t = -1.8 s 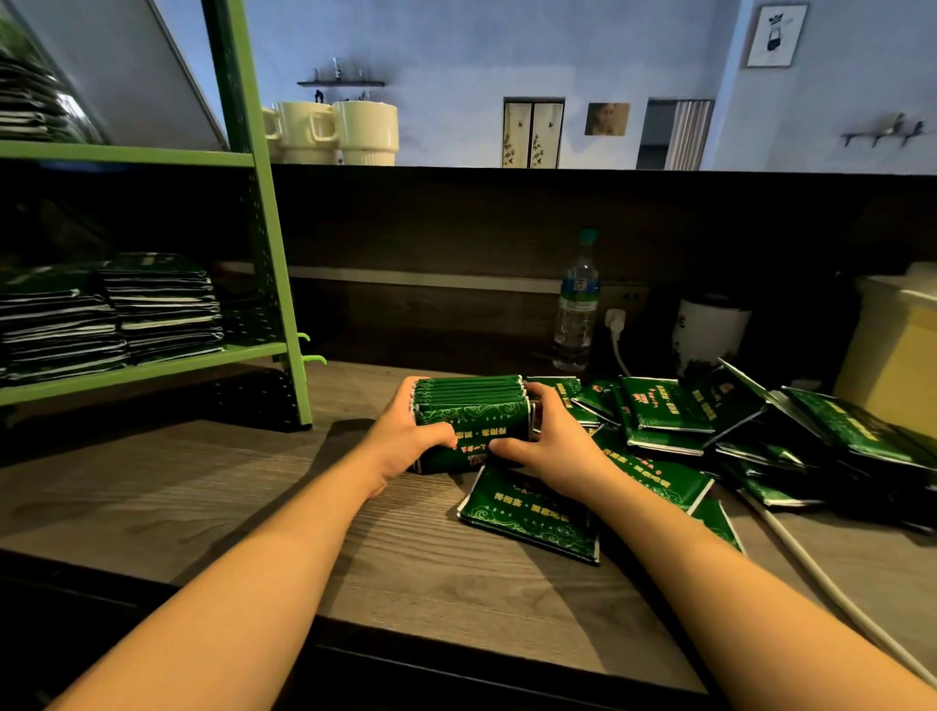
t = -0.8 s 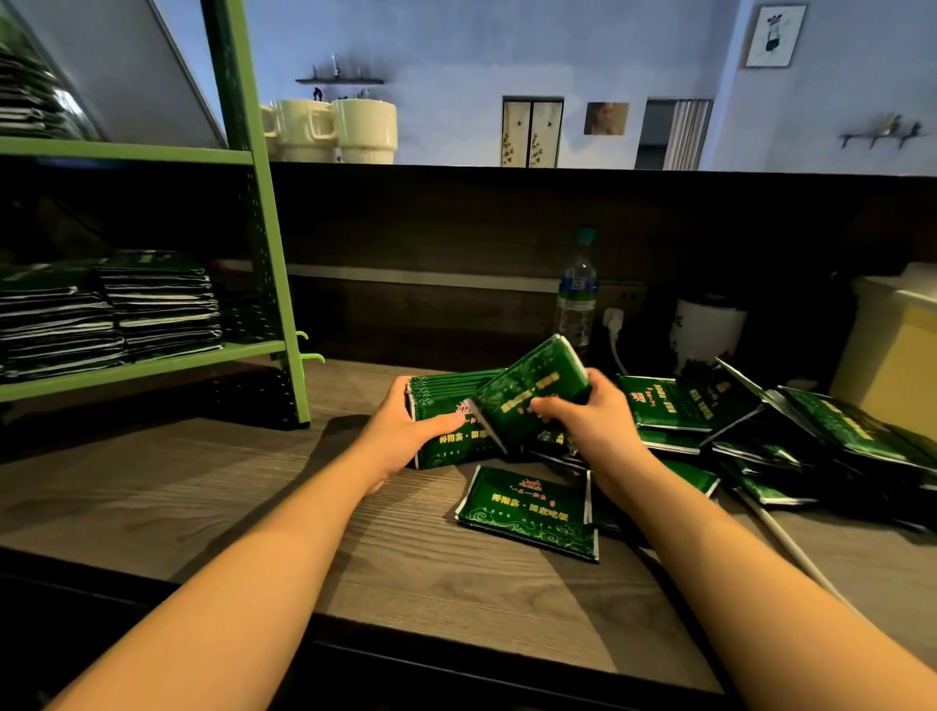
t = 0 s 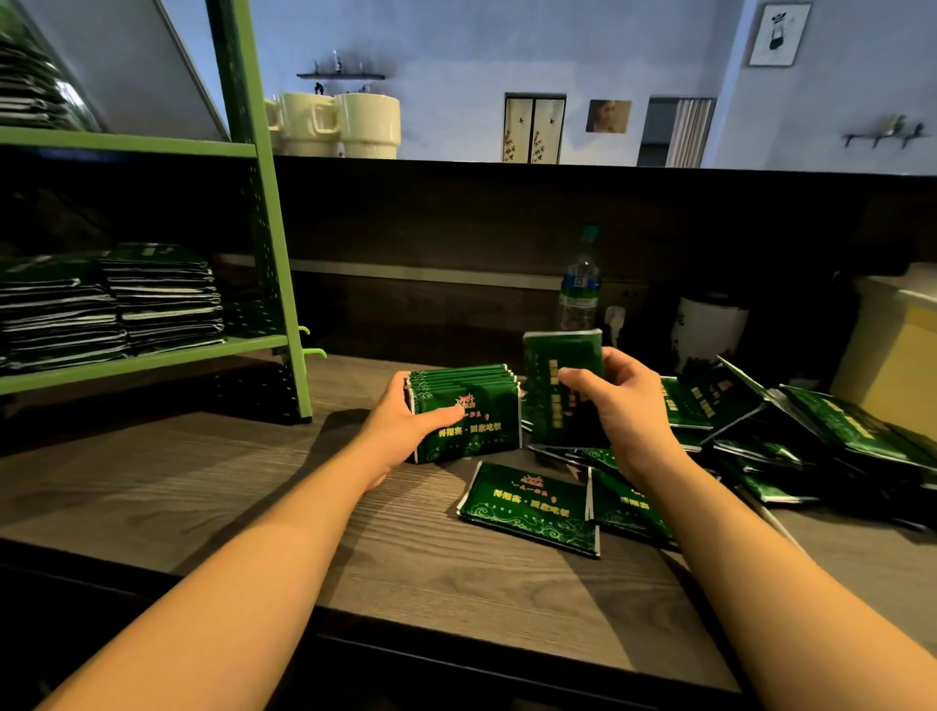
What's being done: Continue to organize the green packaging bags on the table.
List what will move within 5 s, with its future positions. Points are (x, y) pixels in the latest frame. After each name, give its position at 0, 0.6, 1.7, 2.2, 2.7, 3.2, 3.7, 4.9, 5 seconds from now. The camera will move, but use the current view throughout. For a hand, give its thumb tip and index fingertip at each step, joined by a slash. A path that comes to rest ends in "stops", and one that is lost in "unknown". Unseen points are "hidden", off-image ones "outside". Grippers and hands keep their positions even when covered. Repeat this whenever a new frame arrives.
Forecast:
stack of green packaging bags: (466, 415) (456, 421) (466, 410) (453, 402) (457, 394) (461, 392) (480, 424) (478, 414) (478, 415)
green packaging bag: (564, 387) (519, 394) (470, 423) hidden hidden hidden hidden hidden hidden
green packaging bag: (530, 507) (530, 507) (530, 507) (532, 513) (505, 427) (484, 424) (479, 443) hidden hidden
left hand: (462, 411)/(439, 384) (454, 400)/(440, 389) (454, 428)/(431, 387) (448, 423)/(417, 387) (473, 418)/(437, 379) (465, 429)/(437, 383) (453, 448)/(456, 401) (486, 389)/(471, 369) (490, 384)/(473, 370)
right hand: (563, 374)/(565, 359) (535, 414)/(526, 397) (494, 439)/(515, 387) (502, 499)/(508, 481) (513, 410)/(489, 392) (518, 426)/(532, 399) (489, 454)/(516, 373) (463, 458)/(488, 391) (463, 450)/(490, 387)

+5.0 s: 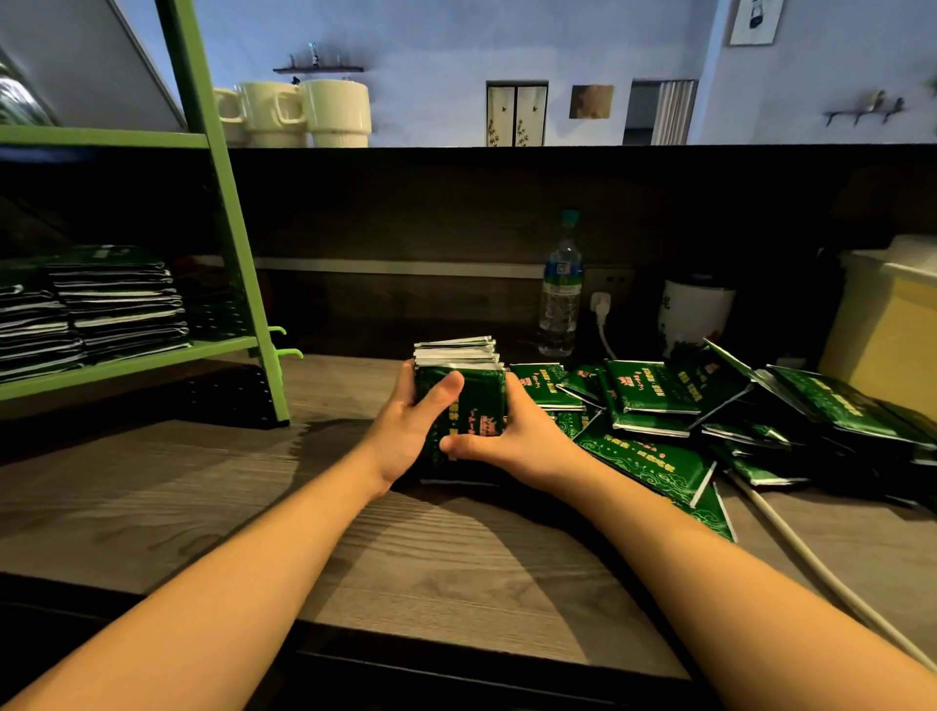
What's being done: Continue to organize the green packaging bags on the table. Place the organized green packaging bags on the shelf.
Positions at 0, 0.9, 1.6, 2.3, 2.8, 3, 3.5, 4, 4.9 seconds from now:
stack of green packaging bags: (460, 410) (452, 411) (230, 230) outside (16, 26) (46, 53) (50, 78) (58, 85) (33, 73)
left hand: (469, 378)/(453, 364) (429, 353)/(453, 364) (179, 111)/(237, 195) outside outside outside outside outside (293, 276)/(293, 229)
right hand: (445, 447)/(472, 380) (427, 448)/(458, 398) (220, 280)/(274, 214) outside/(106, 39) outside/(33, 42) outside/(80, 73) (24, 6)/(86, 59) (12, 5)/(96, 57) (349, 276)/(377, 237)

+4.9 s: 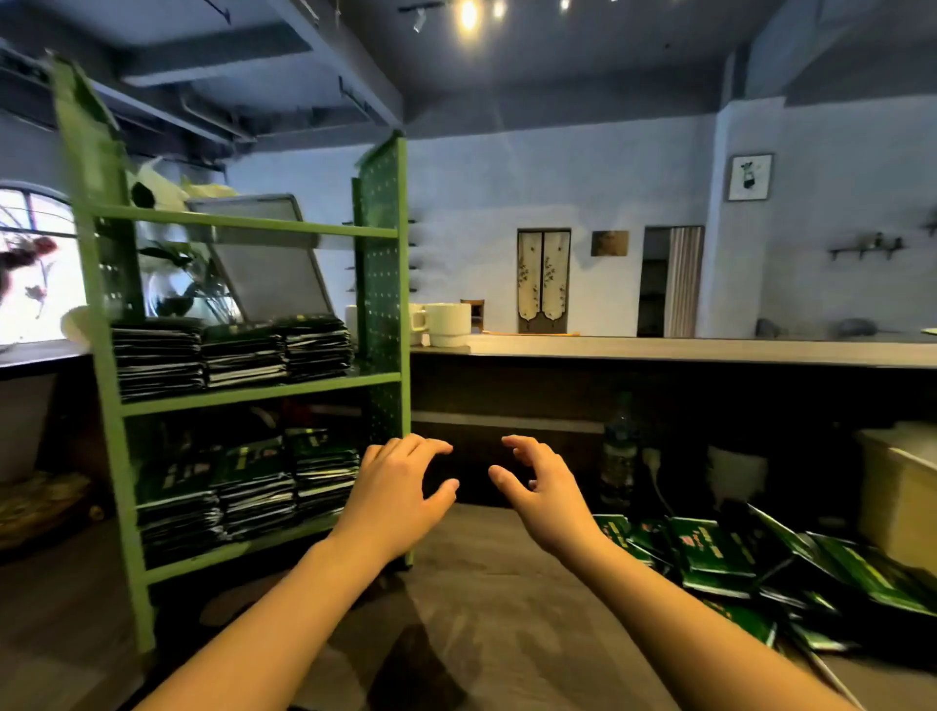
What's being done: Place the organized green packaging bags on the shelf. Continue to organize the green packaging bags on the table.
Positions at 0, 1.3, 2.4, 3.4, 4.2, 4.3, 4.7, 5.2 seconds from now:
bundle of green packaging bags: hidden (641, 541) (544, 545) (543, 548) (567, 545) (563, 540) (592, 551) (593, 593)
green packaging bag: hidden hidden (635, 533) (601, 555) (626, 557) (606, 555) (597, 556) hidden
left hand: (466, 475)/(460, 440) (647, 554)/(616, 555) (536, 525)/(525, 520) (569, 541)/(551, 528) (571, 548)/(572, 533) (555, 540)/(567, 535) (576, 557)/(572, 529) (579, 584)/(580, 550)
right hand: (497, 473)/(509, 440) (656, 571)/(669, 535) (638, 525)/(644, 524) (608, 555)/(612, 532) (642, 531)/(646, 531) (629, 536)/(636, 534) (621, 547)/(637, 532) (607, 581)/(608, 550)

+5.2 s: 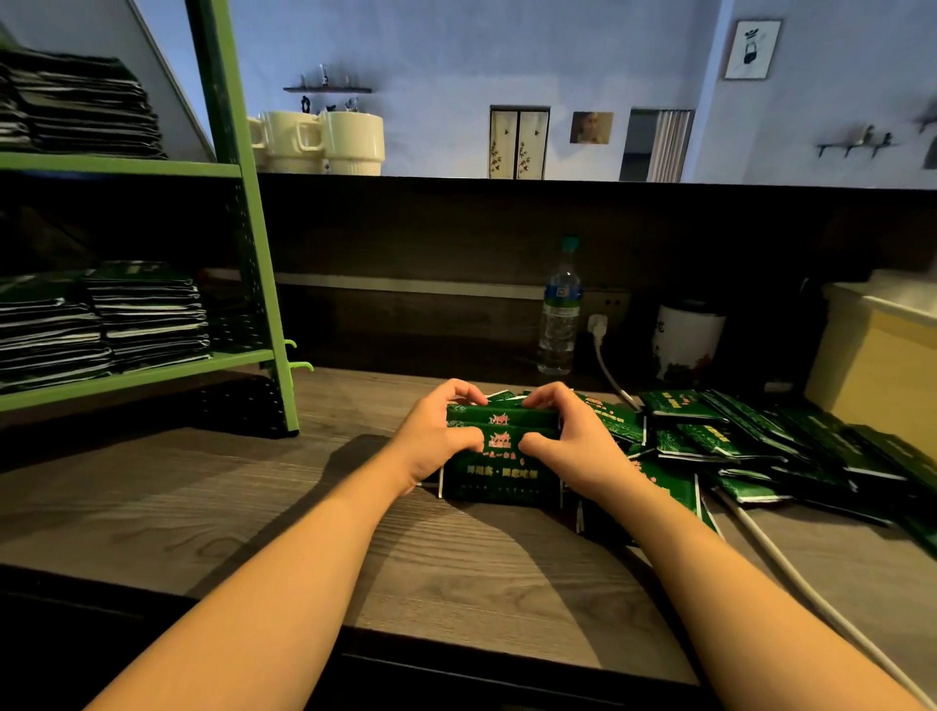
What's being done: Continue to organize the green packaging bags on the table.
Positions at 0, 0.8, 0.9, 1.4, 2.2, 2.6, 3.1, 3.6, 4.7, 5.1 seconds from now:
bundle of green packaging bags: (501, 453) (378, 474) (348, 456) (340, 435) (331, 432) (355, 440) (333, 433) (363, 441) (357, 439) (354, 437)
green packaging bag: hidden hidden (439, 458) (437, 447) (433, 406) (378, 500) (376, 517) (381, 463) hidden hidden
green packaging bag: hidden hidden hidden hidden hidden (503, 439) (503, 439) (503, 439) (460, 453) (458, 444)
left hand: (484, 442)/(489, 406) (357, 471)/(355, 428) (334, 453)/(328, 415) (324, 446)/(319, 421) (308, 440)/(314, 417) (330, 440)/(337, 420) (306, 428)/(310, 411) (355, 461)/(346, 425) (334, 448)/(325, 418) (333, 443)/(325, 418)
right hand: (518, 439)/(523, 407) (397, 464)/(400, 433) (402, 411)/(411, 400) (414, 492)/(427, 436) (472, 390)/(462, 400) (413, 451)/(430, 423) (386, 520)/(399, 452) (385, 455)/(410, 425) (458, 462)/(487, 415) (465, 382)/(479, 395)

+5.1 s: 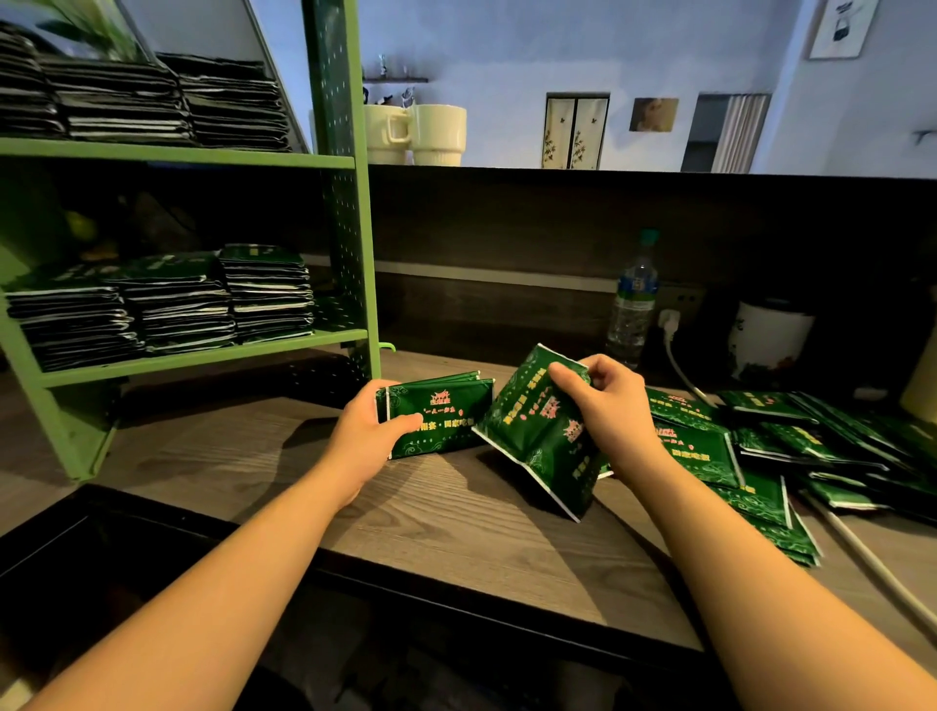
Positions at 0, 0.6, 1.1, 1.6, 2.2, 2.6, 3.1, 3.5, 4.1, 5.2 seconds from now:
bundle of green packaging bags: (438, 415) (420, 409) (409, 409) (434, 408) (453, 431) (436, 416) (463, 406) (444, 404) (490, 423) (453, 408)
green packaging bag: (545, 427) (519, 398) (498, 411) (478, 441) (453, 442) hidden hidden hidden hidden hidden
green packaging bag: hidden hidden hidden (576, 429) (576, 429) (572, 430) (567, 419) (526, 400) (497, 440) hidden
left hand: (418, 419)/(412, 395) (408, 408)/(394, 388) (402, 405)/(388, 386) (401, 396)/(408, 392) (430, 442)/(430, 406) (420, 421)/(414, 397) (442, 411)/(432, 396) (432, 407)/(418, 387) (469, 438)/(466, 402) (442, 423)/(425, 395)
right hand: (549, 369)/(561, 382) (531, 383)/(540, 362) (526, 394)/(528, 389) (490, 462)/(490, 421) (475, 444)/(493, 385) (539, 420)/(569, 391) (552, 401)/(570, 371) (537, 408)/(549, 392) (502, 443)/(527, 377) (547, 416)/(550, 411)

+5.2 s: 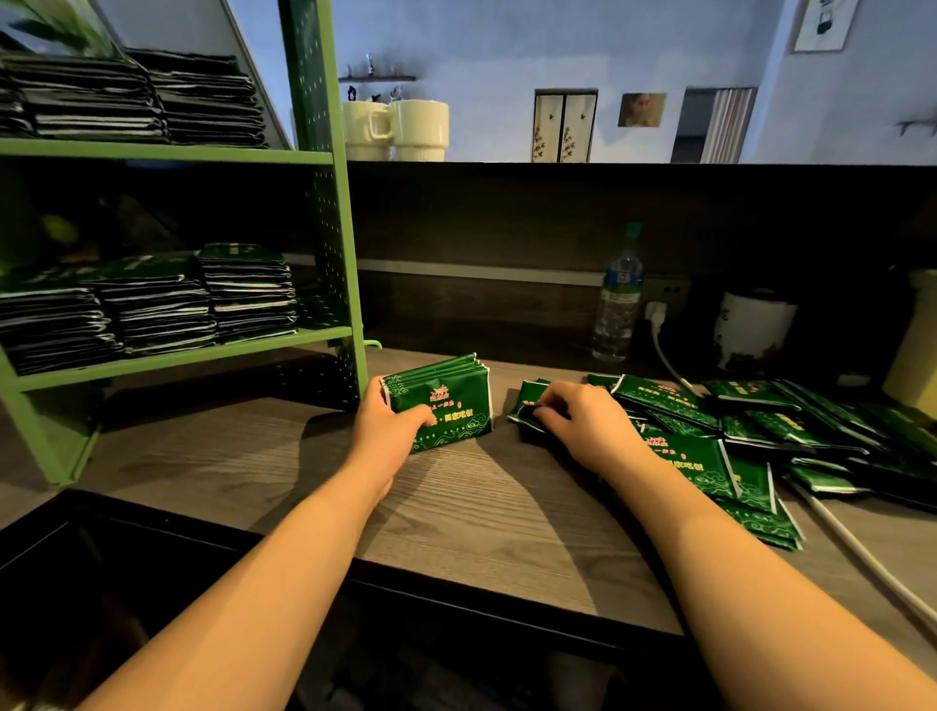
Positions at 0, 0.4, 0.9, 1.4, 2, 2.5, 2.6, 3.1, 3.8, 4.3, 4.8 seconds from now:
bundle of green packaging bags: (439, 403) (437, 403) (443, 404) (457, 400) (458, 412) (450, 407) (450, 408) (453, 410) (435, 405) (475, 425) (481, 425)
green packaging bag: (564, 412) (537, 380) (563, 375) (477, 424) hidden hidden hidden hidden hidden hidden hidden
green packaging bag: hidden hidden (542, 417) (542, 417) (542, 417) (535, 411) (535, 412) (514, 402) (509, 415) (479, 443) hidden
left hand: (428, 419)/(412, 391) (425, 410)/(392, 376) (430, 405)/(409, 385) (443, 431)/(433, 393) (447, 427)/(433, 396) (438, 423)/(421, 393) (438, 421)/(421, 394) (443, 423)/(430, 392) (430, 411)/(426, 395) (460, 434)/(449, 391) (474, 442)/(457, 398)
right hand: (533, 409)/(537, 404) (577, 369)/(557, 371) (581, 369)/(577, 370) (495, 430)/(520, 375) (512, 382)/(528, 358) (519, 424)/(534, 414) (524, 420)/(538, 419) (528, 371)/(518, 386) (529, 398)/(527, 391) (501, 427)/(510, 380) (490, 392)/(512, 373)

